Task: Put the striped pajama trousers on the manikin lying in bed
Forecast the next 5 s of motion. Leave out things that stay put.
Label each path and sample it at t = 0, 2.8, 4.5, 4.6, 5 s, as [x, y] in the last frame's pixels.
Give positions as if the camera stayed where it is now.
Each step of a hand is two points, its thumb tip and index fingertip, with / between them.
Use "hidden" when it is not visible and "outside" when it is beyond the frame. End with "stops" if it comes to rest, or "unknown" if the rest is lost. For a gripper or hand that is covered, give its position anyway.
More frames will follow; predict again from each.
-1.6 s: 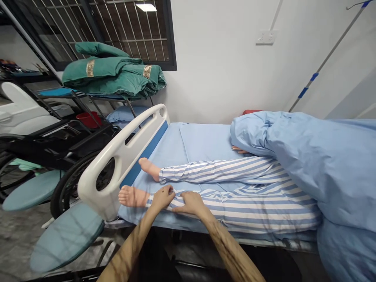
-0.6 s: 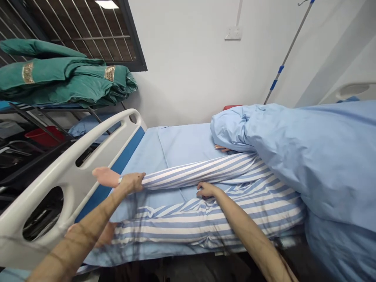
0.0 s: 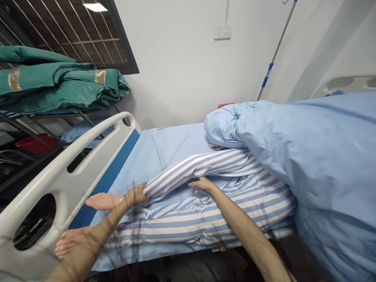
manikin leg in striped pajama trousers: [191, 167] [206, 139] [190, 174] [190, 169] [198, 148]
left hand: [148, 196]/[149, 185] [184, 173]/[179, 164] unknown
right hand: [189, 184]/[189, 179] [199, 169]/[206, 156] [195, 191]/[199, 194] [193, 186]/[196, 188] [194, 171]/[198, 160]

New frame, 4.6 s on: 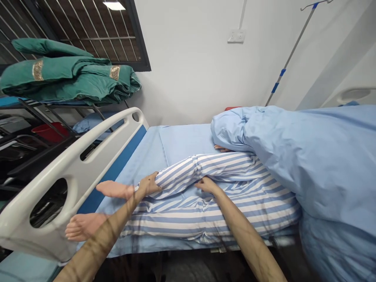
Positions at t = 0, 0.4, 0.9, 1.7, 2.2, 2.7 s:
manikin leg in striped pajama trousers: [194, 168] [206, 149] [215, 139] [201, 156] [198, 161] [193, 171]
left hand: [162, 186]/[161, 174] [179, 178]/[174, 168] [193, 172]/[186, 164] [170, 184]/[166, 174] [165, 186]/[162, 174] [159, 186]/[160, 174]
right hand: [196, 185]/[199, 187] [198, 171]/[203, 160] [207, 168]/[207, 164] [200, 175]/[203, 163] [200, 174]/[200, 168] [201, 189]/[201, 190]

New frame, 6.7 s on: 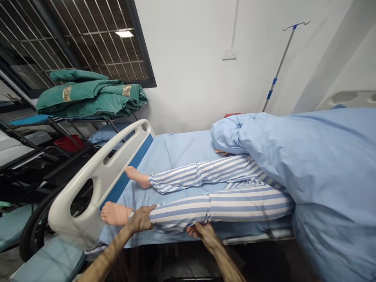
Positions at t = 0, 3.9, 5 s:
manikin leg in striped pajama trousers: [207, 209] [205, 213] [231, 177]
right hand: [195, 223]/[190, 228] [195, 223]/[193, 227] [238, 214]/[229, 197]

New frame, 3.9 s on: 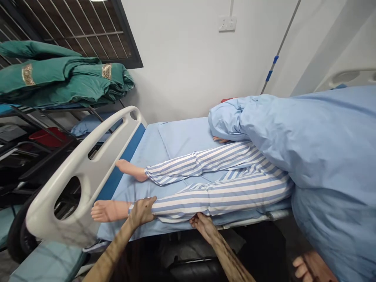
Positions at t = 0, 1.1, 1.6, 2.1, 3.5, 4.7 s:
manikin leg in striped pajama trousers: [197, 163] [197, 163] [197, 163] [197, 163] [197, 163] [185, 165]
manikin leg in striped pajama trousers: [206, 201] [240, 167] [249, 165] [226, 175] [207, 202] [201, 203]
left hand: [154, 213]/[156, 202] [182, 202]/[183, 189] unknown
right hand: [198, 213]/[195, 216] [251, 208]/[239, 189] [269, 199]/[255, 182] [233, 209]/[227, 201] [196, 223]/[195, 227] [138, 180]/[139, 168]

